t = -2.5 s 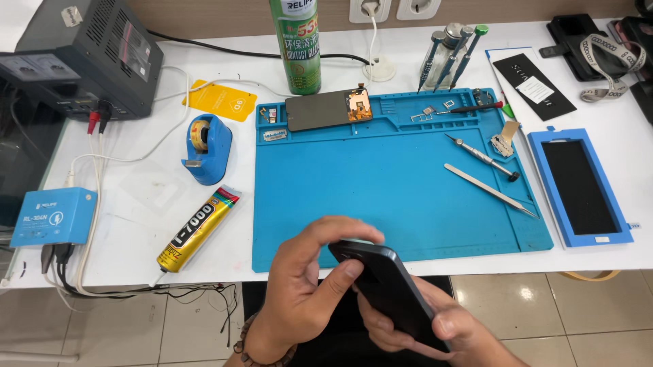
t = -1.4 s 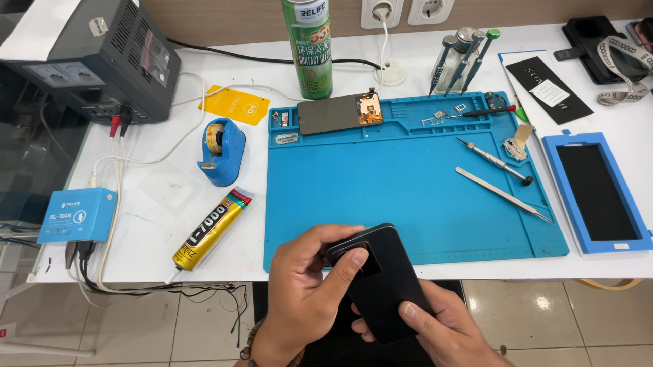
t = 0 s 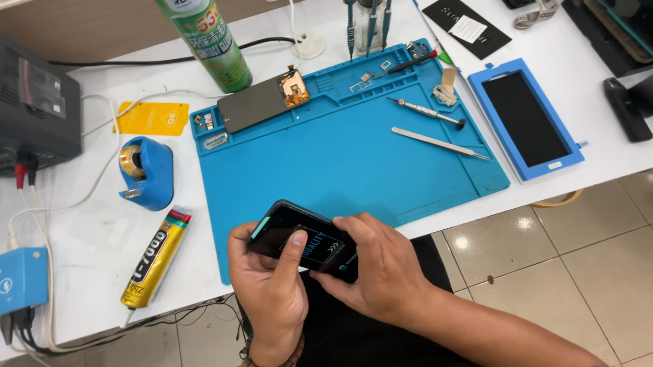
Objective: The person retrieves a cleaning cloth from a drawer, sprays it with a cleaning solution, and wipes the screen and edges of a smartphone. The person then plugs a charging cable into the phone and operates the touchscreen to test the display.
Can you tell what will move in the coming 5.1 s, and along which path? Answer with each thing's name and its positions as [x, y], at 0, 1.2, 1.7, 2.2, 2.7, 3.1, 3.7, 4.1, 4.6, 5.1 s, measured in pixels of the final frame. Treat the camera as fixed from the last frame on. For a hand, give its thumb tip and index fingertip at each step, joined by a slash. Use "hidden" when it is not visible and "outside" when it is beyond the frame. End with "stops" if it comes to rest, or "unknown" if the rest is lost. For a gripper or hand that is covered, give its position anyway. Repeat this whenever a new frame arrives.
black smartphone: [306, 243] [354, 163] [355, 164] [354, 163] [332, 172] [291, 197] [309, 195] [329, 183] [327, 189] [336, 190]
white desk drawer: hidden hidden hidden hidden hidden hidden [590, 216] [602, 250] [588, 259] [588, 259]
left hand: [299, 240]/[266, 235] [281, 216]/[263, 203] [283, 218]/[265, 204] [282, 217]/[265, 204] [285, 220]/[262, 188] [287, 208]/[270, 184] [304, 192]/[281, 172] [321, 186]/[300, 163] [320, 192]/[297, 160] [330, 193]/[301, 161]
right hand: [315, 274]/[340, 227] [355, 207]/[377, 148] [357, 208]/[379, 148] [357, 208]/[380, 148] [329, 223]/[364, 151] [403, 259]/[417, 214] [585, 232]/[581, 242] [634, 271]/[633, 299] [609, 255]/[608, 239] [568, 248]/[575, 244]

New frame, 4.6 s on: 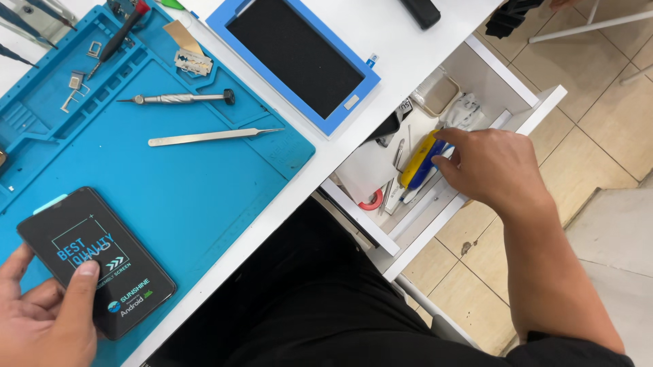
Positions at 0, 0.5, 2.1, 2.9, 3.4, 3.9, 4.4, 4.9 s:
white cleaning cloth: hidden hidden hidden hidden [397, 123] [396, 158] [399, 186] [425, 131]
left hand: [89, 270]/[31, 247] [97, 268]/[28, 251] [69, 279]/[38, 269] outside outside unknown
right hand: [442, 162]/[441, 141] [407, 172]/[415, 160] [344, 180]/[347, 178] [432, 98]/[426, 85] [398, 101]/[402, 90] [407, 143]/[401, 144] [425, 174]/[421, 175] [450, 129]/[457, 115]

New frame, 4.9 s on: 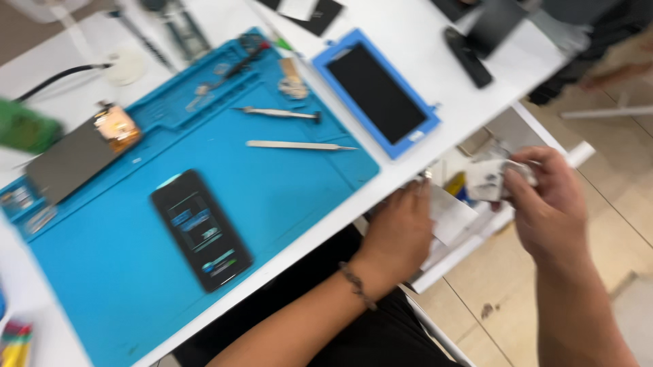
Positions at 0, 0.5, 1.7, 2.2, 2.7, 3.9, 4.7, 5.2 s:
black smartphone: [201, 230] [201, 230] [201, 230] [201, 230] [201, 230] [212, 233] [179, 300] [191, 342]
white cleaning cloth: [490, 179] [311, 49] outside outside outside [370, 225] [254, 312] [267, 331]
green contact cleaner spray can: [26, 127] [26, 127] outside outside outside outside stops
left hand: [434, 231]/[435, 200] outside outside outside outside [211, 225]/[173, 174] [175, 299]/[138, 276] [191, 348]/[167, 321]
right hand: [514, 182]/[522, 171] [276, 0]/outside outside outside outside [379, 224]/[376, 231] [259, 308]/[245, 311] [259, 340]/[252, 340]

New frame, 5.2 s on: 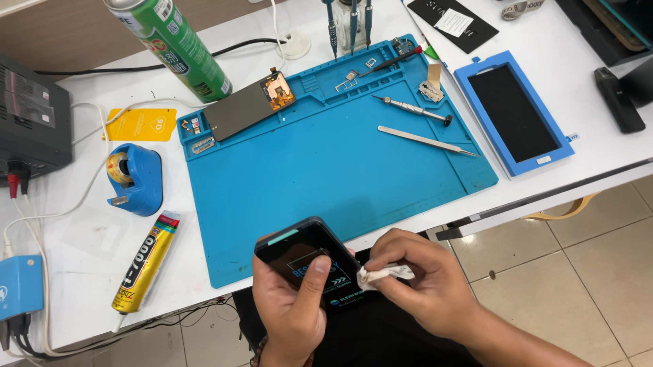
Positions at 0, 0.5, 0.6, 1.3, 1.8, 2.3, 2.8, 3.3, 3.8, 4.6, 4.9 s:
black smartphone: [311, 267] [337, 286] [345, 289] [349, 298] [354, 311] [352, 312] [355, 314] [360, 315] [365, 316] [363, 312] [372, 312]
white cleaning cloth: [382, 274] [389, 275] [392, 270] [402, 272] [402, 283] [397, 276] [389, 274] [398, 278] [404, 281] [399, 280] [386, 272]
left hand: [326, 265]/[304, 239] [353, 283]/[336, 266] [359, 285]/[342, 270] [373, 302]/[349, 284] [378, 315]/[358, 300] [371, 311]/[359, 293] [367, 308]/[361, 296] [371, 311]/[366, 297] [376, 312]/[369, 298] [377, 311]/[370, 301] [384, 317]/[375, 309]
right hand: [372, 281]/[368, 277] [377, 277]/[380, 274] [378, 272]/[381, 270] [389, 275]/[388, 271] [392, 288]/[395, 287] [393, 280]/[386, 281] [374, 282]/[371, 283] [384, 287]/[385, 288] [396, 290]/[390, 289] [387, 285]/[388, 289] [376, 277]/[370, 280]

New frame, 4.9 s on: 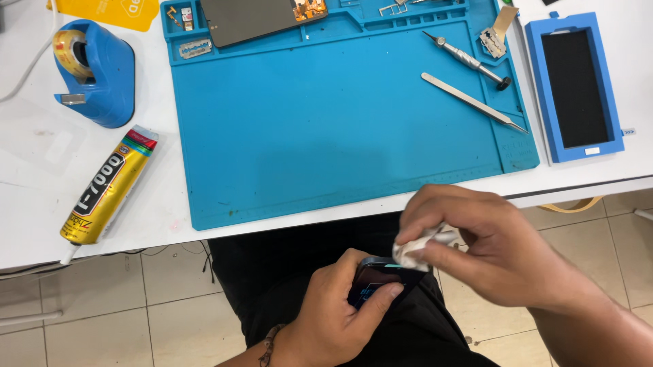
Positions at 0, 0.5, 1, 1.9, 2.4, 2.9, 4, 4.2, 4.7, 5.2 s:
black smartphone: [383, 283] [370, 285] [347, 261] [297, 250] [294, 255] [291, 256] [323, 264] [322, 267] [332, 290] [334, 297]
white cleaning cloth: [423, 248] [387, 258] [435, 249] [368, 275] [364, 268] [364, 271] [369, 256] [370, 257] [371, 286] [371, 292]
left hand: [398, 291]/[384, 280] [401, 290]/[381, 289] [325, 273]/[303, 236] [305, 254]/[260, 221] [308, 261]/[264, 232] [312, 262]/[270, 230] [341, 275]/[311, 255] [343, 278]/[313, 260] [339, 288]/[306, 243] [313, 273]/[323, 261]
right hand: [411, 251]/[400, 253] [387, 264]/[370, 263] [422, 256]/[423, 247] [352, 282]/[357, 271] [351, 276]/[352, 269] [351, 273]/[354, 267] [363, 258]/[366, 251] [362, 259]/[366, 252] [364, 289]/[364, 275] [365, 294]/[358, 278]

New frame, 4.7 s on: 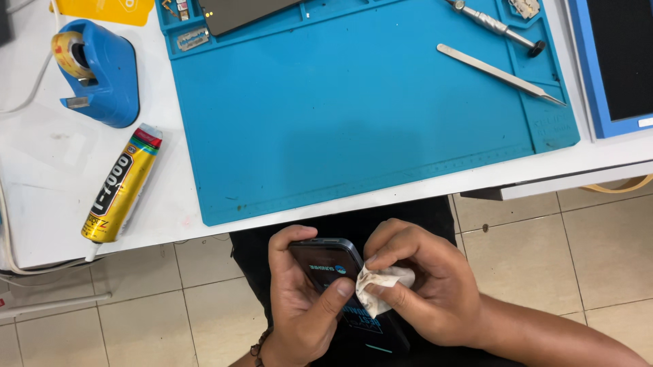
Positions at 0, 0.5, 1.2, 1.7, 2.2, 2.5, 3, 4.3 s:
black smartphone: [342, 288] [345, 295] [347, 296] [341, 294] [333, 293] [352, 296] [358, 305] [357, 290]
white cleaning cloth: [381, 286] [382, 292] [388, 283] [388, 280] [392, 280] [399, 276] [395, 283] [408, 264]
left hand: [349, 287]/[314, 239] [321, 271]/[334, 258] [317, 302]/[350, 273] [309, 314]/[357, 273] [279, 320]/[348, 271] [307, 282]/[383, 283] [330, 295]/[412, 285] [313, 278]/[382, 284]
right hand: [374, 290]/[374, 275] [376, 294]/[368, 277] [380, 281]/[374, 275] [382, 282]/[377, 273] [388, 284]/[380, 276] [394, 279]/[386, 273] [368, 301]/[386, 300] [388, 273]/[401, 282]

